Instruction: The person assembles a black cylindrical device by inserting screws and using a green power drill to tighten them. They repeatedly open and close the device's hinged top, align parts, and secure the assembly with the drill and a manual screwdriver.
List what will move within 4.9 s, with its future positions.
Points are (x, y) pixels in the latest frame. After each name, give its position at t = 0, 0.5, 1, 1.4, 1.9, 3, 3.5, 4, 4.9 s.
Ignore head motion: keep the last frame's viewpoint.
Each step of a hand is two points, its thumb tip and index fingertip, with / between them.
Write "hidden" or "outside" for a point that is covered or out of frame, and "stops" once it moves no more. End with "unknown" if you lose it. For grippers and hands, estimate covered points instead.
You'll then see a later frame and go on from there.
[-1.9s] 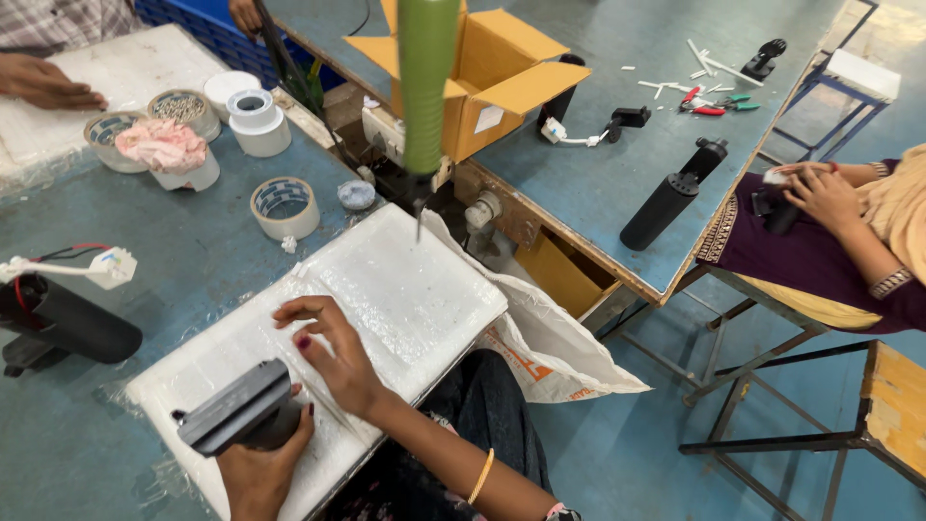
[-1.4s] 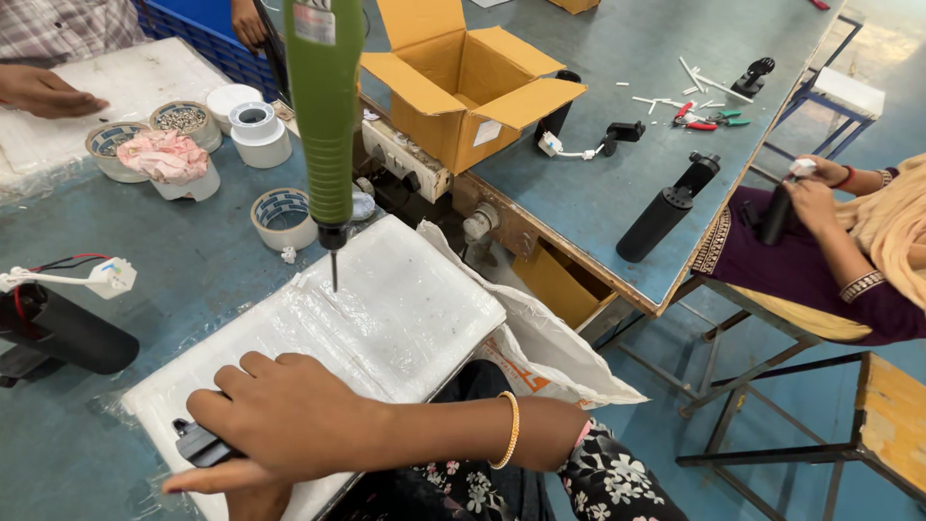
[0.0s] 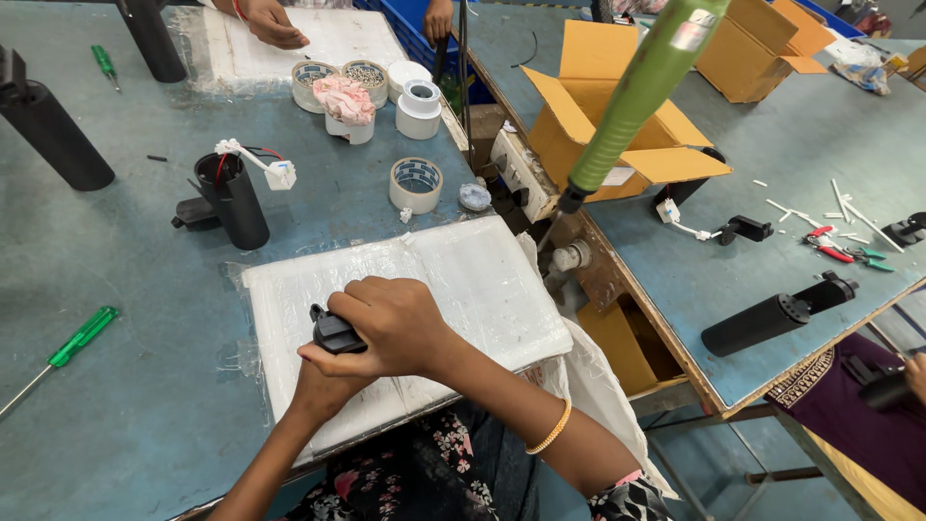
black cylindrical device with hinged top: (339, 339) (356, 321) (343, 323) (338, 317) (299, 312) (337, 328) (361, 342) (361, 341) (348, 331)
left hand: (381, 360)/(371, 345) (396, 354)/(370, 331) (384, 355)/(364, 324) (385, 353)/(363, 332) (334, 358)/(344, 313) (375, 373)/(385, 334) (384, 383)/(390, 346) (380, 388)/(389, 354) (363, 376)/(376, 331)
right hand: (307, 352)/(345, 316) (322, 308)/(373, 298) (298, 319)/(356, 307) (295, 295)/(353, 297) (408, 269)/(390, 266) (364, 331)/(341, 271) (362, 313)/(353, 260) (350, 289)/(367, 291) (348, 256)/(352, 265)

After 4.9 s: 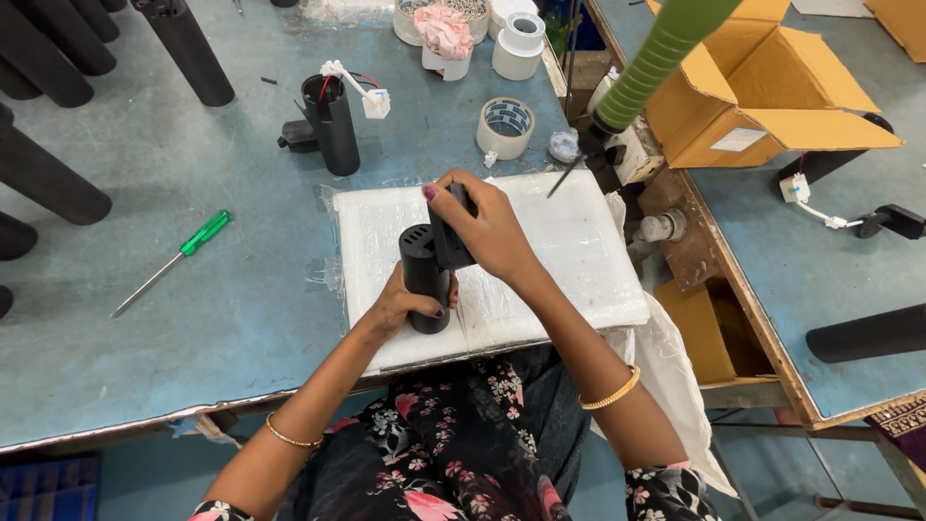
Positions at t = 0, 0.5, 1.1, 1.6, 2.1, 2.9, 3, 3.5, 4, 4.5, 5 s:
black cylindrical device with hinged top: (427, 263) (413, 244) (432, 271) (425, 272) (425, 272) (448, 274) stops
green-handled manual screwdriver: (179, 256) (179, 256) (179, 256) (198, 257) (450, 372) (558, 293) (538, 282) (523, 267) (523, 272) (507, 275) (501, 287)
left hand: (432, 312)/(449, 272) (432, 288)/(435, 245) (353, 268)/(332, 201) (221, 253)/(208, 252) (434, 373)/(423, 360) (445, 295)/(452, 291) (442, 293)/(450, 291) (450, 296)/(462, 289) (451, 298)/(465, 289) (453, 304)/(464, 291) (447, 308)/(463, 293)
right hand: (434, 190)/(435, 201) (466, 259)/(463, 256) (419, 316)/(436, 296) (468, 286)/(476, 253) (490, 380)/(483, 368) (611, 313)/(620, 313) (591, 302)/(601, 304) (575, 283)/(586, 286) (577, 286)/(586, 290) (547, 294)/(559, 298) (529, 337)/(529, 326)

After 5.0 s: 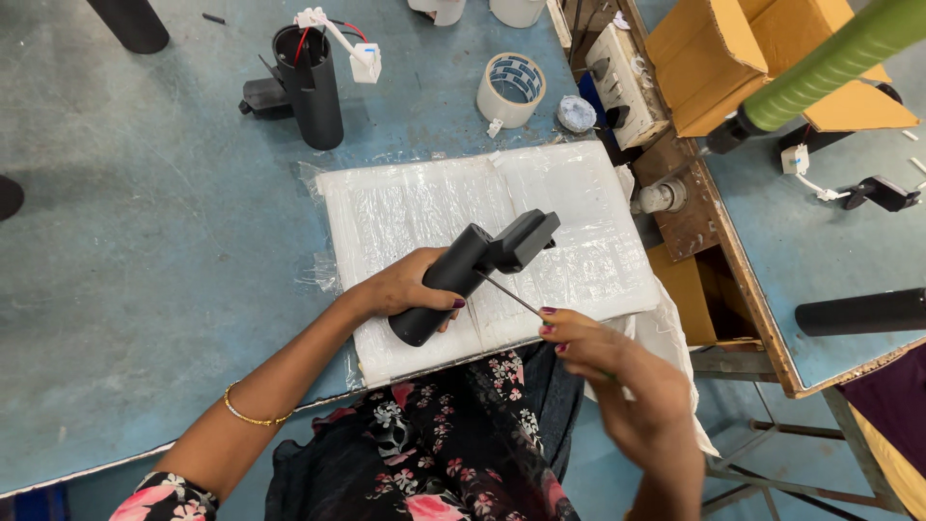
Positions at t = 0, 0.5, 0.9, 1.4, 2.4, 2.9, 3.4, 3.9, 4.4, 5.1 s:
black cylindrical device with hinged top: (457, 271) (459, 279) (460, 279) (461, 281) (463, 283) (464, 286) (463, 282) (465, 287) (470, 292) (471, 293)
green-handled manual screwdriver: (553, 321) (564, 340) (570, 341) (579, 342) (584, 336) (550, 338) (628, 376) (552, 361) (541, 355) (585, 280)
left hand: (458, 306)/(470, 283) (450, 315)/(473, 290) (452, 313)/(475, 289) (451, 316)/(475, 292) (453, 318)/(474, 293) (457, 324)/(473, 297) (454, 320)/(476, 291) (453, 325)/(477, 295) (455, 333)/(483, 297) (460, 330)/(485, 303)
right hand: (566, 357)/(568, 347) (598, 377)/(597, 366) (605, 371)/(608, 365) (617, 365)/(623, 354) (629, 344)/(631, 335) (579, 350)/(586, 346) (659, 391)/(661, 382) (562, 392)/(582, 392) (547, 395)/(560, 385) (555, 249)/(551, 249)

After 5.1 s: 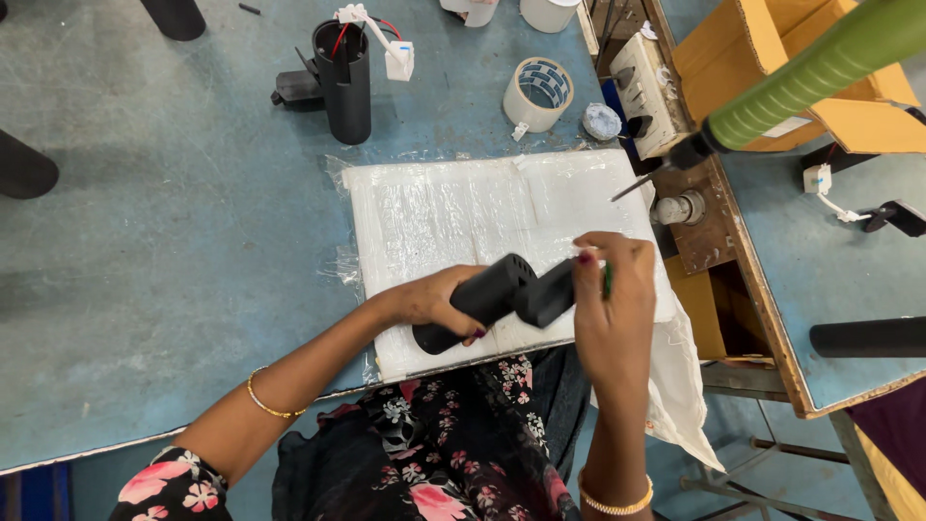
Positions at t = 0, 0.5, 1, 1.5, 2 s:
black cylindrical device with hinged top: (489, 294) (488, 293) (490, 279) (467, 224) (453, 231)
green-handled manual screwdriver: (606, 287) (580, 317) (585, 244) (523, 274) (523, 274)
left hand: (478, 330)/(502, 304) (476, 334)/(500, 308) (483, 321)/(506, 284) (479, 261)/(472, 211) (464, 273)/(460, 217)
right hand: (581, 254)/(574, 254) (570, 233)/(564, 276) (571, 175)/(559, 195) (506, 183)/(521, 153) (456, 207)/(493, 160)

